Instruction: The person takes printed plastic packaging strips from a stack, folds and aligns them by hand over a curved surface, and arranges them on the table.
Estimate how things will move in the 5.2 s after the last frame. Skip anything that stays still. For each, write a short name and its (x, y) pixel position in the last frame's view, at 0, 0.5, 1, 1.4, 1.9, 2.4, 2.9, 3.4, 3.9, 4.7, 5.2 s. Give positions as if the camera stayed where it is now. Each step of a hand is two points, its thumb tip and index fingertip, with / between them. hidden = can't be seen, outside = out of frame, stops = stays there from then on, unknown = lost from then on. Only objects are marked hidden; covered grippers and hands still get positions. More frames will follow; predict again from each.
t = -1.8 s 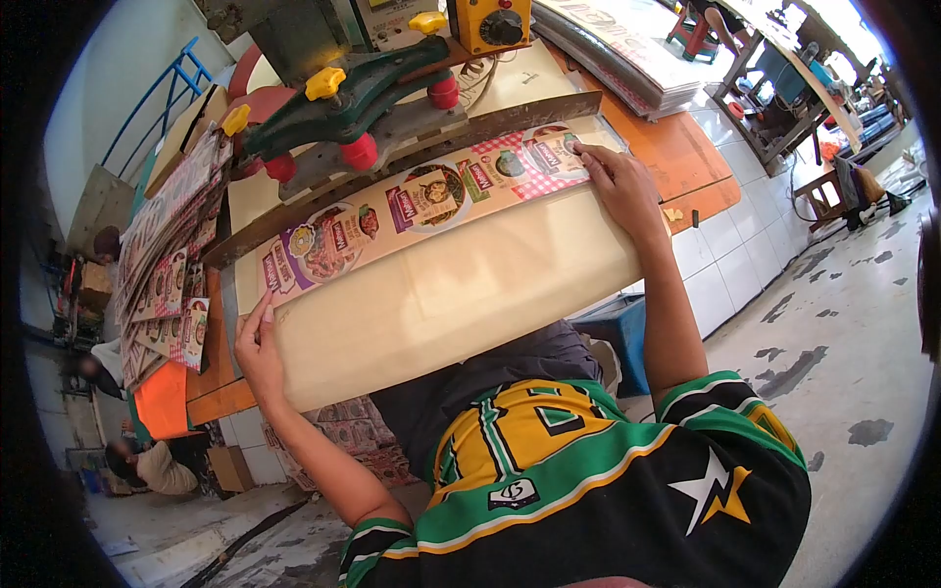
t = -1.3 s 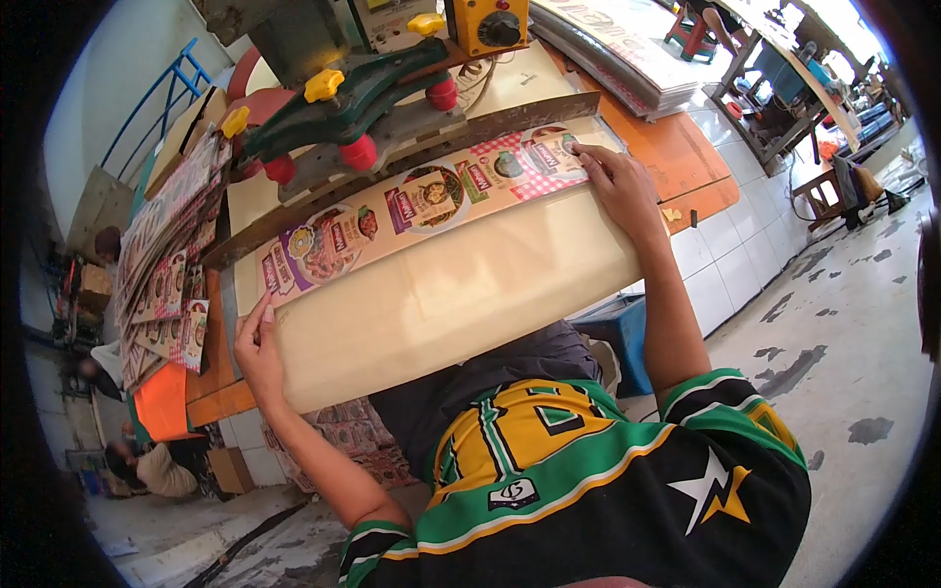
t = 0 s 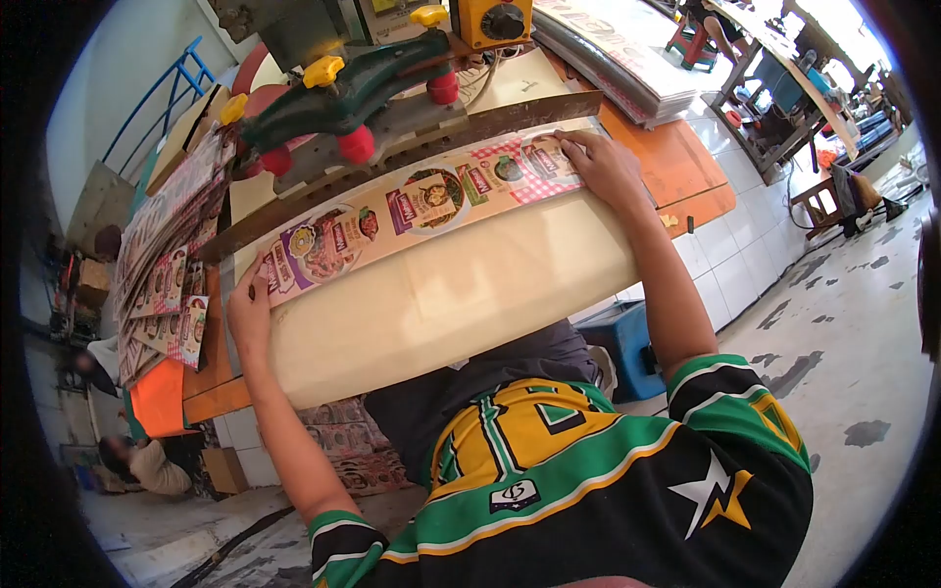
printed plastic packaging strip: (422, 203) (422, 203) (421, 204) (421, 210) (410, 209) (406, 209) (408, 211) (412, 207) (454, 260) (420, 380) (421, 372)
left hand: (258, 274)/(259, 254) (256, 275)/(255, 258) (258, 274)/(254, 258) (259, 278)/(255, 265) (230, 292)/(243, 282) (221, 302)/(230, 293) (212, 306)/(218, 294) (209, 307)/(216, 298) (265, 399)/(270, 383) (362, 349)/(344, 326) (416, 273)/(408, 257)
right hand: (568, 146)/(566, 139) (572, 142)/(564, 128) (574, 143)/(563, 130) (578, 146)/(566, 136) (589, 135)/(592, 95) (615, 132)/(591, 128) (616, 134)/(592, 133) (616, 137)/(595, 138) (622, 136)/(597, 129) (511, 276)/(503, 271) (455, 285)/(446, 281)

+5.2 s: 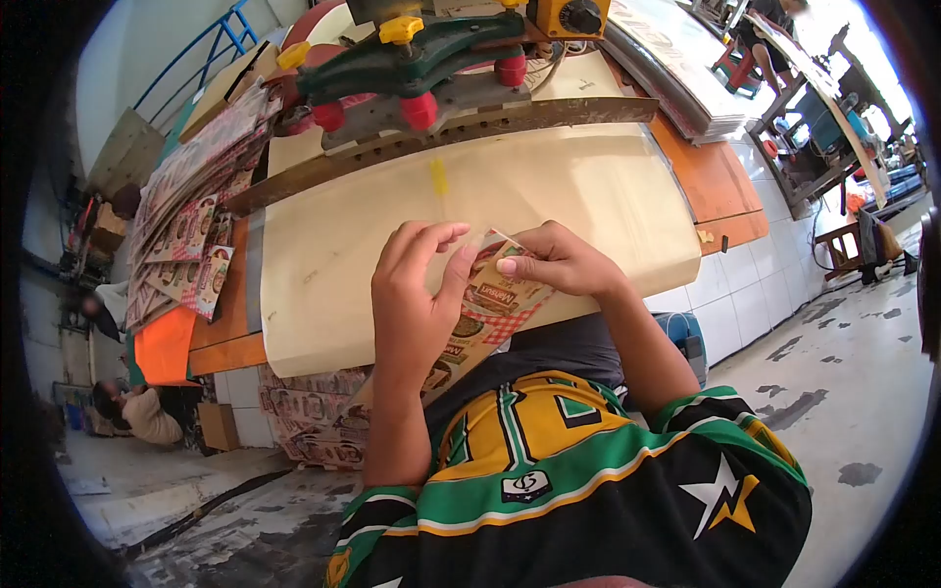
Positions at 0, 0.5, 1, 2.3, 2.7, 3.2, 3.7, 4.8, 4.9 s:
printed plastic packaging strip: (453, 350) (456, 348) (458, 344) (461, 341) (449, 342) (434, 349) (582, 319) (528, 213) (528, 213)
left hand: (468, 248)/(462, 231) (471, 238)/(468, 230) (476, 237)/(471, 226) (467, 217)/(460, 226) (391, 218)/(397, 225) (266, 309)/(271, 308) (179, 435)/(185, 433) (320, 237)/(296, 203) (320, 234)/(302, 205)
right hand: (502, 266)/(489, 262) (503, 269)/(489, 264) (503, 270)/(488, 261) (499, 270)/(490, 263) (502, 270)/(496, 266) (541, 280)/(537, 275) (794, 212)/(780, 196) (729, 186)/(712, 169) (727, 187)/(712, 170)

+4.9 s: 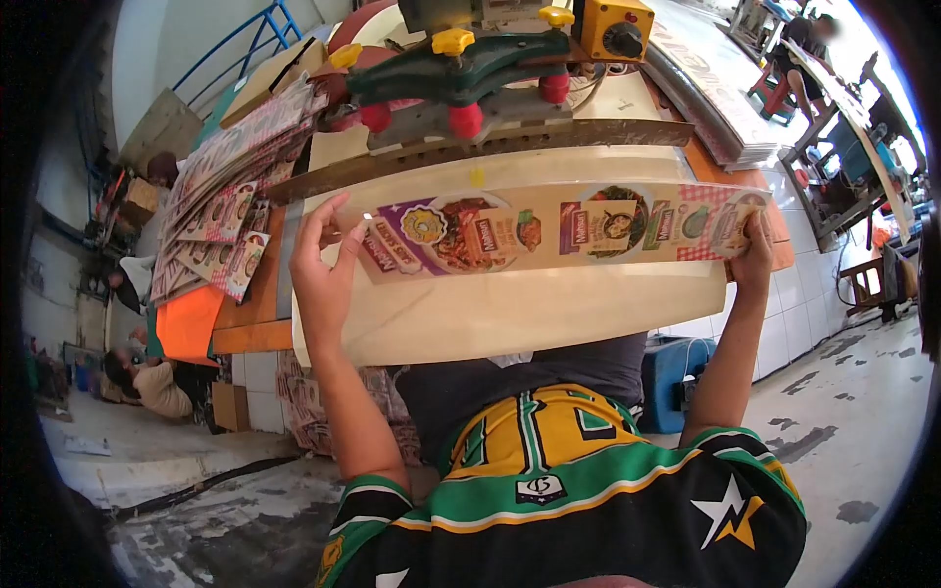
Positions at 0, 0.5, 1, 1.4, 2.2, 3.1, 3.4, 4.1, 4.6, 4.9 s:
printed plastic packaging strip: (563, 228) (581, 259) (577, 264) (576, 278) (567, 268) (567, 232) (564, 230) stops
left hand: (361, 230)/(345, 200) (353, 260)/(345, 268) (366, 272)/(361, 275) (378, 299)/(373, 301) (285, 292)/(297, 288) (226, 369)/(235, 370) (286, 406)/(293, 398) (397, 386)/(393, 389) outside outside
right hand: (756, 215)/(742, 198) (748, 220)/(730, 204) (744, 217)/(726, 206) (739, 216)/(723, 205) (743, 220)/(729, 205) (749, 210)/(732, 199) (743, 209)/(727, 200) stops

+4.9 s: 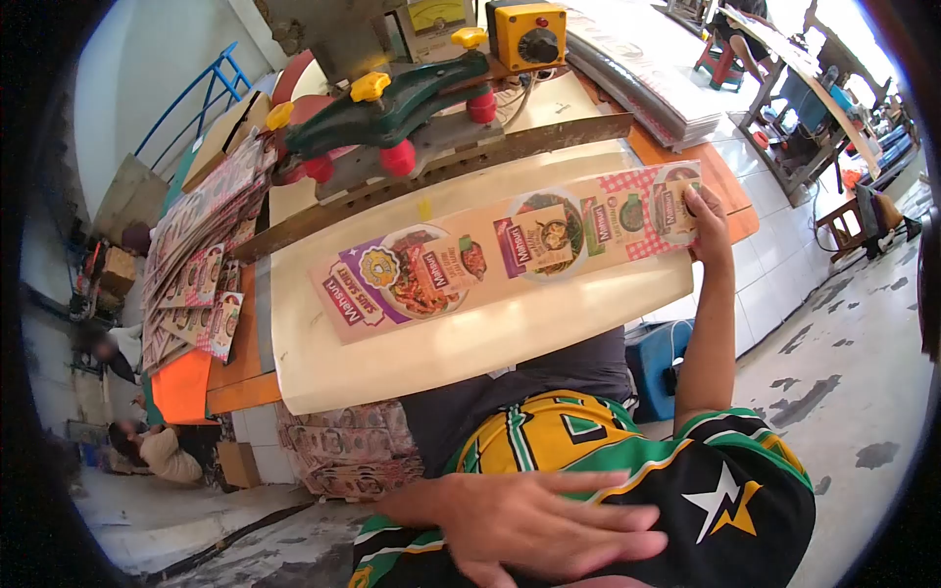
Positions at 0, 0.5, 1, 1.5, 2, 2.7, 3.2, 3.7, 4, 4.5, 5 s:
printed plastic packaging strip: (515, 247) (517, 245) (519, 245) (517, 247) (517, 248) (473, 270) (315, 356) (240, 411) (221, 444) (227, 511) (228, 468)
left hand: outside (599, 458)/(605, 448) (608, 457)/(596, 454) (599, 462)/(601, 445) (601, 457)/(603, 442) (541, 395)/(546, 361) (344, 408)/(329, 378) (263, 455)/(262, 444) (234, 489)/(227, 464) (220, 510)/(222, 516) (245, 497)/(249, 493)
right hand: (690, 190)/(674, 184) (694, 189)/(676, 181) (693, 188)/(677, 179) (693, 189)/(676, 180) (694, 191)/(677, 182) (681, 194)/(659, 182) (576, 264)/(565, 279) (606, 223)/(596, 233) (613, 218)/(601, 229) stops

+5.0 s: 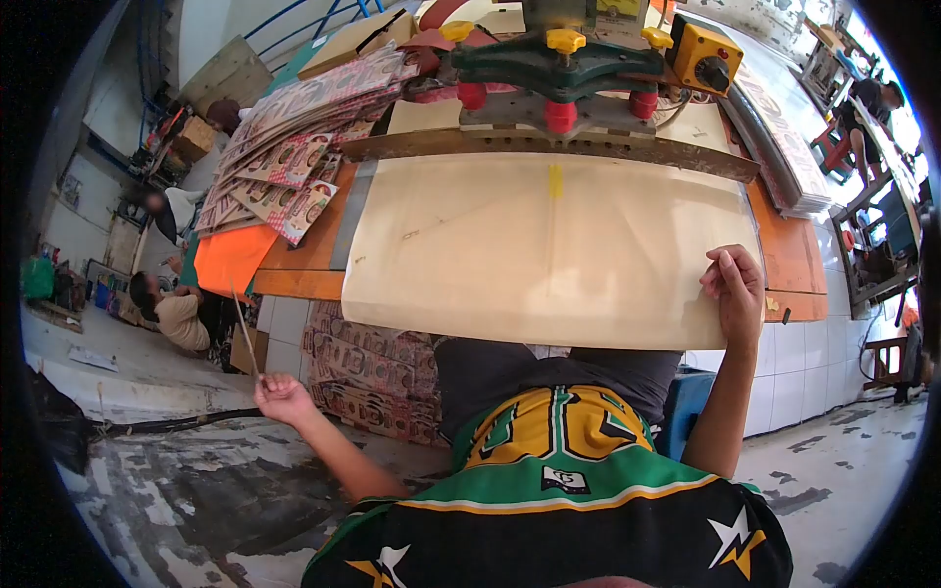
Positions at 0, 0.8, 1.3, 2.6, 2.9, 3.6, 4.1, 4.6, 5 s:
printed plastic packaging strip: (250, 350) (381, 365) (341, 351) hidden hidden hidden hidden hidden hidden
left hand: (254, 384)/(261, 381) (364, 376)/(371, 373) (325, 368)/(327, 369) (286, 362)/(281, 355) (286, 360)/(281, 353) (284, 359)/(279, 350) (290, 354)/(285, 345) stops
right hand: (726, 253)/(712, 257) (725, 252)/(710, 256) (726, 252)/(711, 257) (838, 206)/(836, 203) (823, 190)/(832, 199) (825, 184)/(829, 196) (824, 183)/(832, 197) (822, 181)/(826, 200) (825, 184)/(831, 194)

